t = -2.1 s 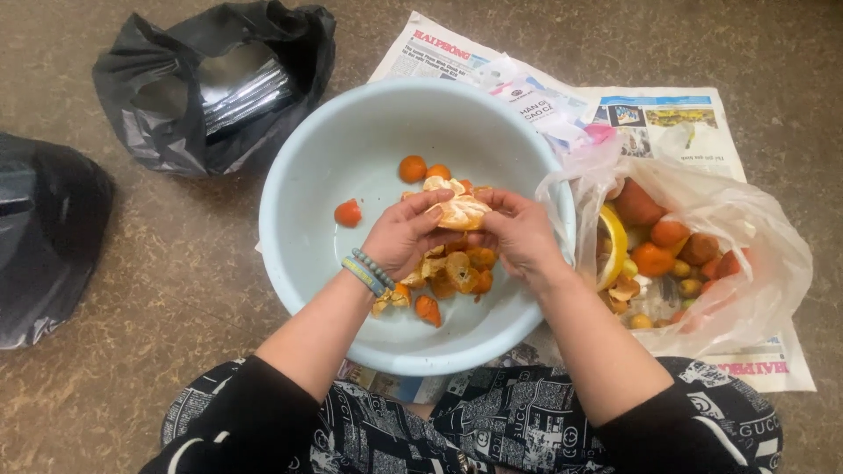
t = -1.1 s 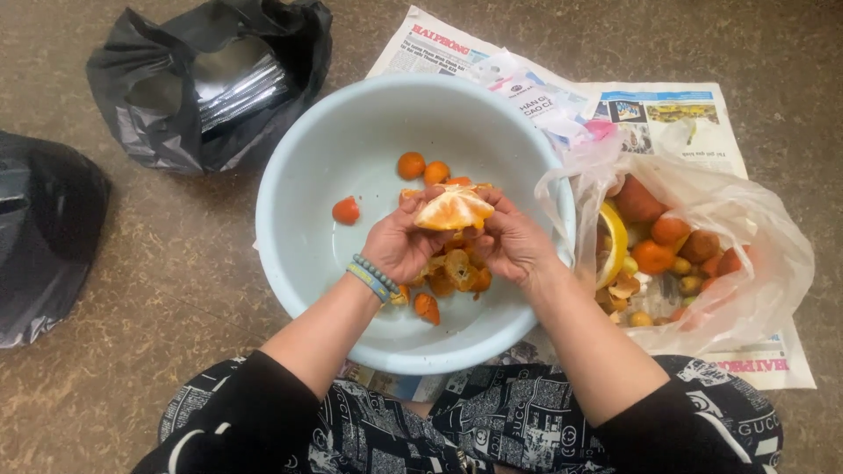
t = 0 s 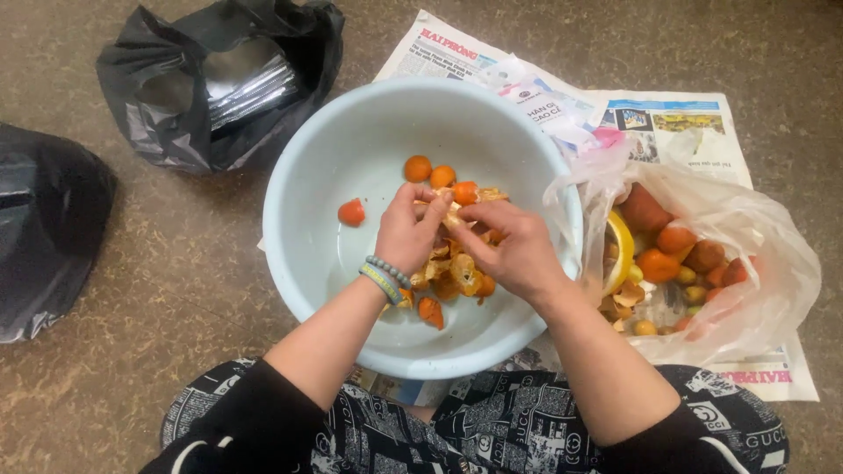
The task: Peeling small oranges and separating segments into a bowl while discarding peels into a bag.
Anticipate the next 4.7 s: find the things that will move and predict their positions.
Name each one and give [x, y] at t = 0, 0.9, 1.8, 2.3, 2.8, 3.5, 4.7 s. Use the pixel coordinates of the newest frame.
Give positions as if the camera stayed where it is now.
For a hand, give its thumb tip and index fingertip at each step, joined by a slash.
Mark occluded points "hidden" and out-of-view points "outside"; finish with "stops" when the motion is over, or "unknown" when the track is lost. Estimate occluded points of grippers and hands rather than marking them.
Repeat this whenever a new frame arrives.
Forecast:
peeled mandarin with white pith: [449, 215] [455, 214] [467, 231] [458, 235] [456, 234] [458, 237] [453, 241]
left hand: [446, 195]/[434, 201] [437, 222]/[438, 211] [456, 231]/[456, 206] [445, 225]/[443, 208] [450, 226]/[445, 209] [449, 229]/[452, 212] [461, 232]/[457, 218]
right hand: [457, 227]/[459, 212] [489, 223]/[478, 204] [491, 221]/[484, 209] [547, 198]/[543, 189] [459, 229]/[469, 211] [481, 219]/[468, 211] [479, 231]/[480, 220]

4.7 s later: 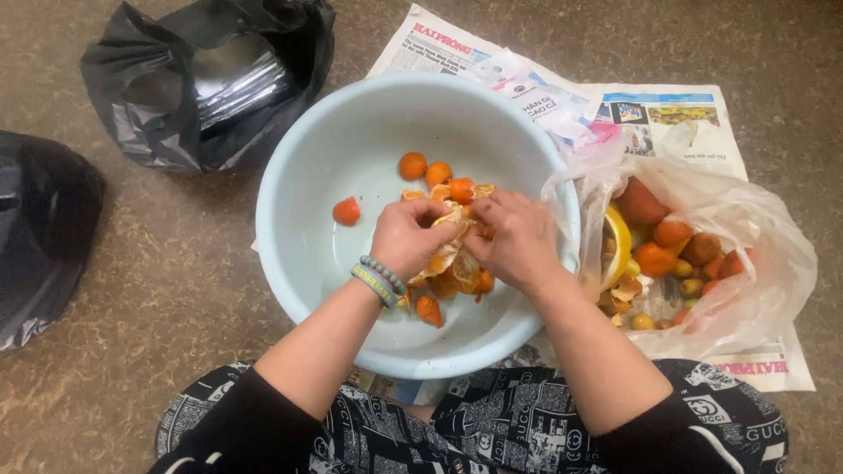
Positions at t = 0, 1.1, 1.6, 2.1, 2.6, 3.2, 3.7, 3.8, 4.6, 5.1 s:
peeled mandarin with white pith: [448, 240] [415, 195] [428, 196] [427, 200] [450, 215] [450, 215] [450, 215] [450, 215] hidden hidden
small round mandarin: [655, 258] [655, 258] [655, 258] [655, 258] [655, 258] [655, 258] [644, 258] [642, 258] [528, 237] [471, 225]
left hand: [455, 231]/[451, 217] [392, 183]/[398, 175] [407, 185]/[406, 175] [401, 195]/[401, 182] [384, 154]/[356, 167] [377, 173]/[377, 183] [388, 163]/[383, 179] [388, 164]/[383, 179] [488, 219]/[483, 211] [472, 233]/[460, 208]
right hand: [473, 229]/[474, 219] [635, 296]/[626, 332] [546, 186]/[547, 166] [545, 187]/[545, 162] [503, 218]/[508, 151] [500, 243]/[495, 213] [642, 257]/[673, 249] [629, 261]/[663, 255] [543, 267]/[523, 202] [488, 242]/[474, 200]

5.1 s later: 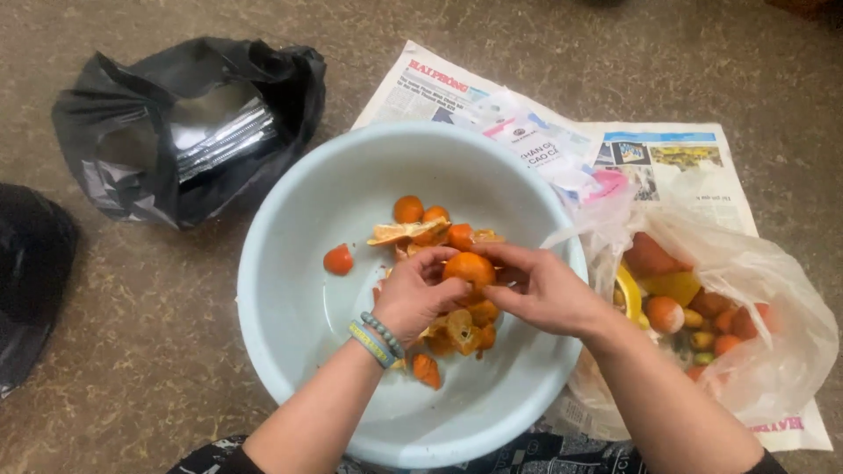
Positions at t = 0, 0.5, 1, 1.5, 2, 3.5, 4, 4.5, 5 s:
small round mandarin: [469, 273] [457, 276] [468, 272] [462, 286] [470, 293] [440, 269] hidden hidden hidden
large dark orange mandarin: [653, 255] [653, 255] [653, 255] [653, 255] [653, 255] [653, 256] [502, 269] [465, 271] [463, 281]
left hand: [471, 284]/[457, 254] [456, 281]/[450, 266] [454, 285]/[459, 250] [467, 300]/[468, 265] [450, 272]/[456, 256] [425, 253]/[412, 235] [482, 286]/[474, 239] [460, 288]/[447, 258] [448, 285]/[446, 261]
right hand: [488, 297]/[473, 249] [467, 289]/[462, 257] [497, 259]/[484, 248] [463, 290]/[472, 262] [486, 272]/[481, 264] [652, 264]/[658, 254] [535, 267]/[508, 240] [473, 293]/[471, 255] [485, 286]/[473, 260]

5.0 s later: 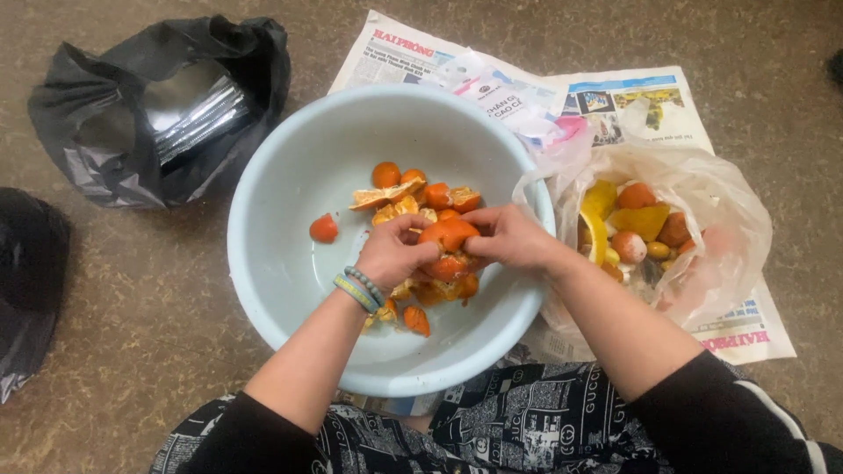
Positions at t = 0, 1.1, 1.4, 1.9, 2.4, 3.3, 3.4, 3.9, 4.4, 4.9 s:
large dark orange mandarin: [448, 245] [438, 219] [437, 219] [411, 232] [426, 220] [420, 216] [417, 220] [413, 214] [393, 224] hidden
small mandarin with pale patch: [628, 246] [628, 246] [628, 246] [628, 246] [628, 246] [628, 246] [628, 246] [628, 246] [605, 233] [580, 219]
left hand: [433, 249]/[430, 228] [419, 242]/[409, 202] [432, 231]/[410, 197] [376, 207]/[345, 198] [404, 215]/[387, 201] [414, 225]/[416, 203] [409, 217]/[399, 195] [370, 201]/[364, 186] [371, 198]/[366, 179] [421, 213]/[417, 196]
right hand: [469, 246]/[455, 223] [465, 237]/[463, 190] [437, 253]/[440, 204] [426, 290]/[427, 235] [453, 224]/[459, 198] [430, 225]/[430, 200] [433, 217]/[434, 198] [444, 233]/[448, 219] [600, 245]/[615, 225] [592, 216]/[573, 189]

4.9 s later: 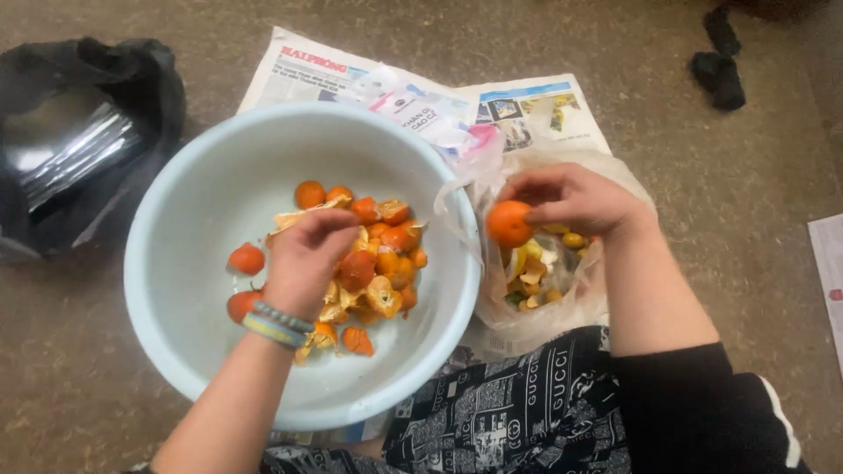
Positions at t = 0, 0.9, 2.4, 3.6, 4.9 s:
small mandarin with pale patch: [510, 222] [355, 260] [369, 239] [367, 235] [358, 243]
left hand: [357, 234]/[351, 217] [363, 257]/[358, 250] [345, 244]/[334, 219] [351, 251]/[348, 219] [332, 249]/[326, 236]
right hand: [520, 220]/[500, 195] [367, 278]/[373, 263] [392, 238]/[388, 217] [394, 239]/[381, 215] [508, 185]/[524, 174]

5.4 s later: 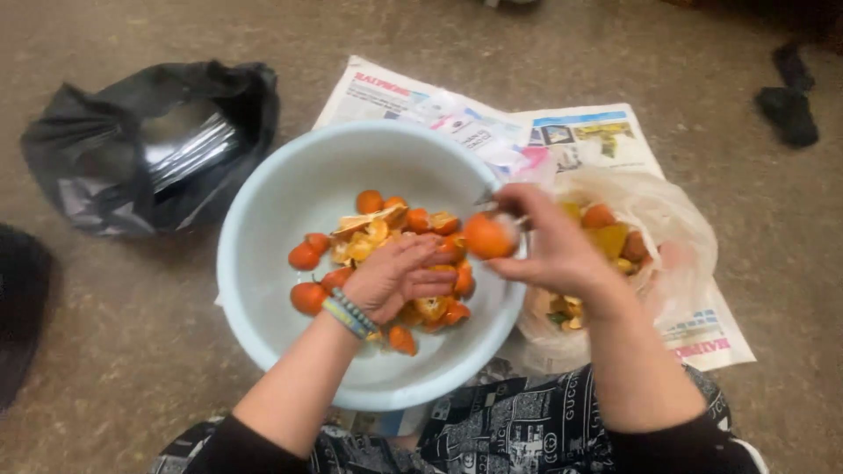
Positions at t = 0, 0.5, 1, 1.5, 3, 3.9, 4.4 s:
mandarin with grey-white spot: [490, 236] [422, 257] [410, 250] [416, 258] [421, 243] [419, 258] [428, 241]
left hand: [434, 242]/[442, 238] [422, 259]/[415, 230] [417, 268]/[397, 224] [422, 267]/[407, 242] [381, 232]/[389, 233] [413, 255]/[409, 234] [398, 239]/[403, 214]
right hand: [487, 267]/[492, 194] [447, 224]/[440, 230] [430, 266]/[419, 233] [444, 246]/[435, 236] [450, 260]/[434, 228] [431, 263]/[422, 238] [454, 220]/[453, 213]

